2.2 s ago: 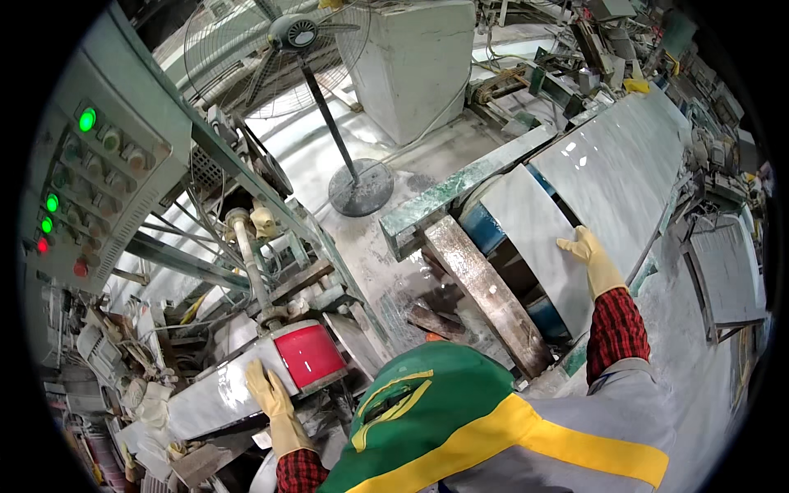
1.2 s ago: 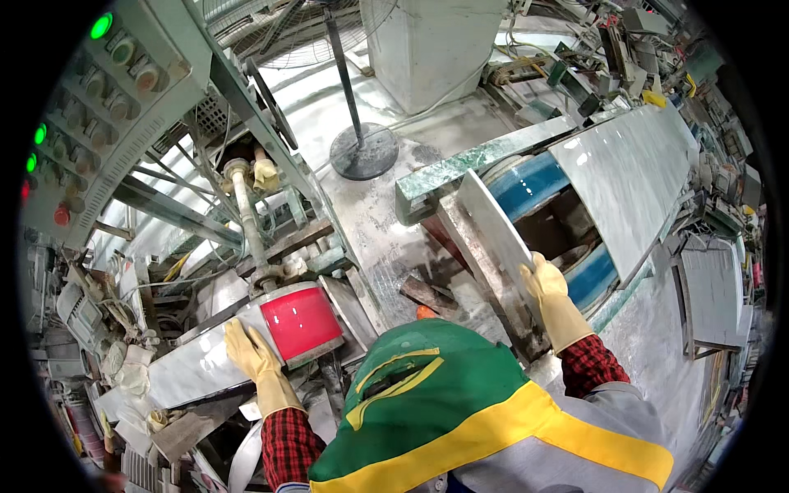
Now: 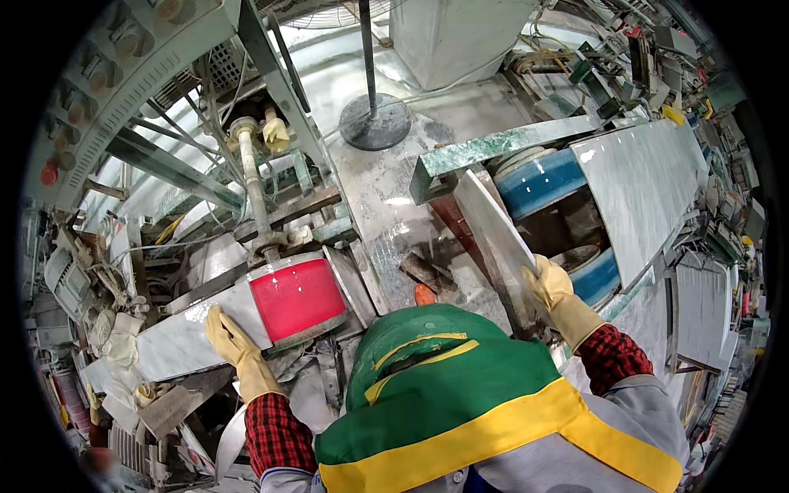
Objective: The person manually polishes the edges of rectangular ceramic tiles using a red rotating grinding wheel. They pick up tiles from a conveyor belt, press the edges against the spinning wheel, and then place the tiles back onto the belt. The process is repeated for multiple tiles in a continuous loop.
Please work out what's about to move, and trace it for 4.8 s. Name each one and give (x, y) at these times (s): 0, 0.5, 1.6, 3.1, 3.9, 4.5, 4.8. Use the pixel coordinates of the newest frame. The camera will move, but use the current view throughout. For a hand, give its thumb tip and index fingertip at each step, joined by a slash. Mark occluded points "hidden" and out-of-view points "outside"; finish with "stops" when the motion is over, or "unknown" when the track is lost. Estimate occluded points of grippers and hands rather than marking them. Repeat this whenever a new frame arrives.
white marbled rectangular tile: (191, 340) (192, 340) (184, 343) (177, 348) stops

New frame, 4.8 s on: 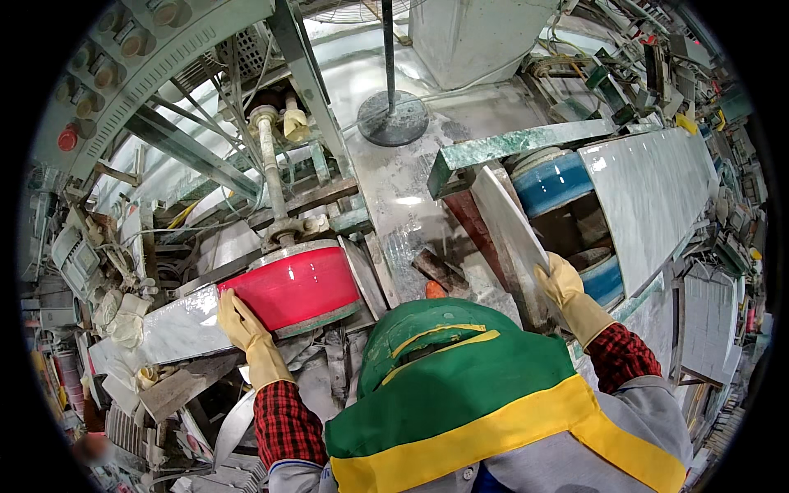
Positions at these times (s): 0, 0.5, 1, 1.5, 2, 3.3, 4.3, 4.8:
white marbled rectangular tile: (512, 234) (511, 234) (511, 234) (511, 235) (511, 235) (510, 235) (470, 240) (278, 280)
left hand: (236, 298)/(231, 291) (235, 298)/(231, 291) (235, 297)/(231, 290) (236, 297)/(231, 290) (236, 297)/(231, 290) (236, 297)/(232, 290) (304, 286)/(298, 272) (273, 299)/(286, 276)
right hand: (538, 267)/(541, 257) (538, 267)/(541, 256) (538, 267)/(542, 256) (536, 267)/(542, 257) (536, 268)/(541, 258) (538, 267)/(541, 258) (512, 269)/(512, 260) (323, 210)/(312, 178)

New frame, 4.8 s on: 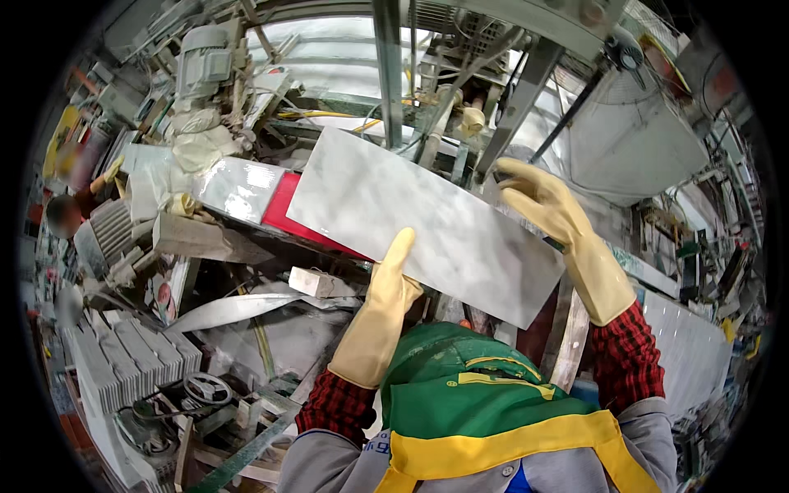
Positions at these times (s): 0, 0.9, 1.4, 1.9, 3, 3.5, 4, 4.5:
white marbled rectangular tile: (419, 222) (357, 220) (351, 217) (339, 219) (314, 204) (300, 203) (301, 203) (294, 201)
white marbled rectangular tile: (656, 345) (656, 345) (656, 345) (656, 345) (633, 354) (630, 353) (620, 345) (623, 349)
left hand: (407, 233)/(423, 225) (327, 229)/(342, 219) (355, 262)/(379, 279) (398, 237)/(403, 225) (374, 238)/(369, 210) (365, 236)/(360, 209) (360, 227)/(357, 203) (352, 226)/(348, 204)
right hand: (509, 200)/(509, 172) (455, 227)/(460, 239) (431, 238)/(450, 248) (419, 245)/(446, 263) (620, 364)/(639, 352) (610, 361)/(628, 349) (616, 357)/(627, 356) (621, 359)/(623, 362)

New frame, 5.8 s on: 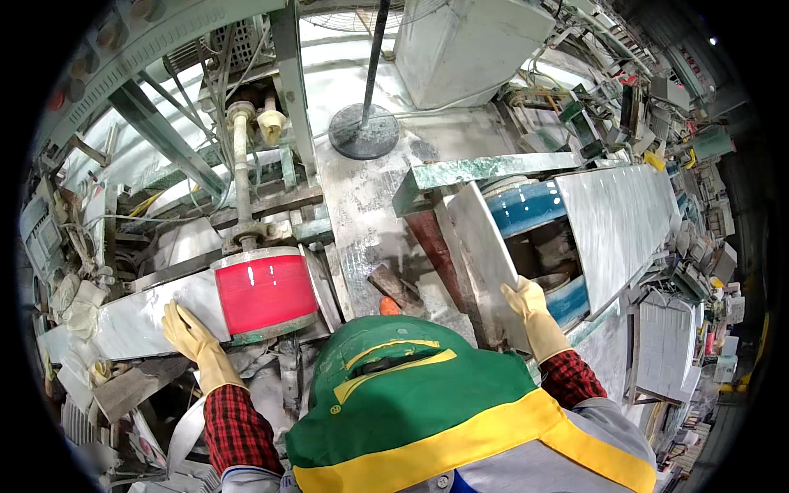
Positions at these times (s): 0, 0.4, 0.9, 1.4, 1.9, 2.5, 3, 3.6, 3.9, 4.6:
white marbled rectangular tile: (154, 317) (151, 322) (149, 322) (146, 324) (143, 323) (140, 323) (138, 323) stops
white marbled rectangular tile: (486, 256) (476, 259) (473, 257) stops

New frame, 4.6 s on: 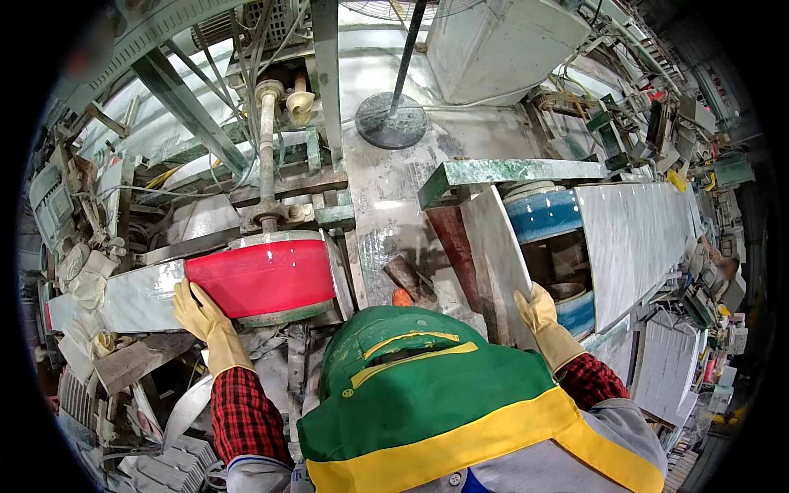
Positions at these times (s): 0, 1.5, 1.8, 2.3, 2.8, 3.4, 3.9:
white marbled rectangular tile: (498, 263) (497, 263) (497, 263) (496, 263) (494, 262) (368, 234) (250, 280)
left hand: (193, 286)/(185, 279) (194, 285)/(187, 279) (194, 284)/(187, 278) (195, 284)/(188, 278) (196, 283)/(189, 276) (324, 283)/(319, 248) (236, 296)/(249, 272)
right hand: (517, 293)/(521, 286) (517, 294)/(520, 286) (516, 294)/(520, 285) (514, 294)/(518, 286) (512, 295)/(514, 287) (433, 276)/(435, 260) (377, 190)/(370, 179)

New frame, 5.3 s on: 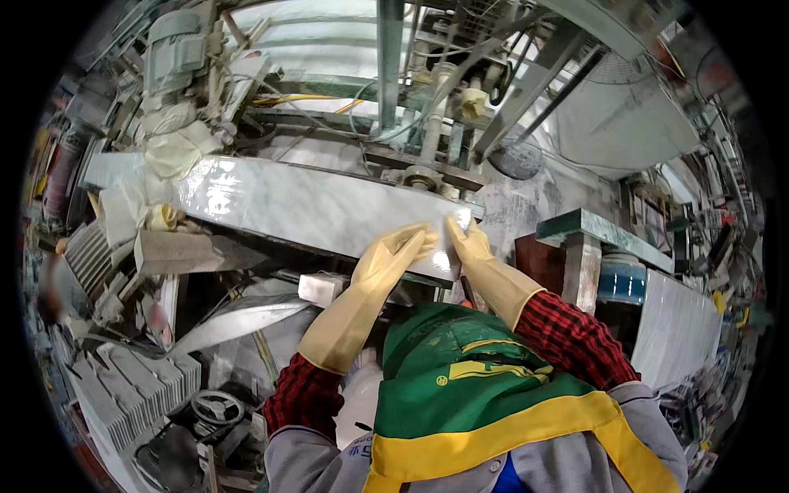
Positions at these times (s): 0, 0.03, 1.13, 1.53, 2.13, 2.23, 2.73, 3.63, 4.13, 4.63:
white marbled rectangular tile: (345, 214) (339, 216) (326, 206) (316, 202) (303, 196) (305, 196) (322, 203) (321, 194) stops
left hand: (423, 236)/(429, 228) (432, 235)/(433, 221) (415, 234)/(421, 198) (414, 223)/(409, 189) (402, 213)/(396, 188) (401, 211)/(396, 186) (414, 223)/(403, 196) (410, 227)/(388, 201) (404, 227)/(383, 197) (400, 233)/(381, 203)
right hand: (446, 220)/(462, 213) (445, 220)/(463, 213) (608, 342)/(633, 337) (611, 342)/(633, 339) (604, 339)/(627, 335) stops

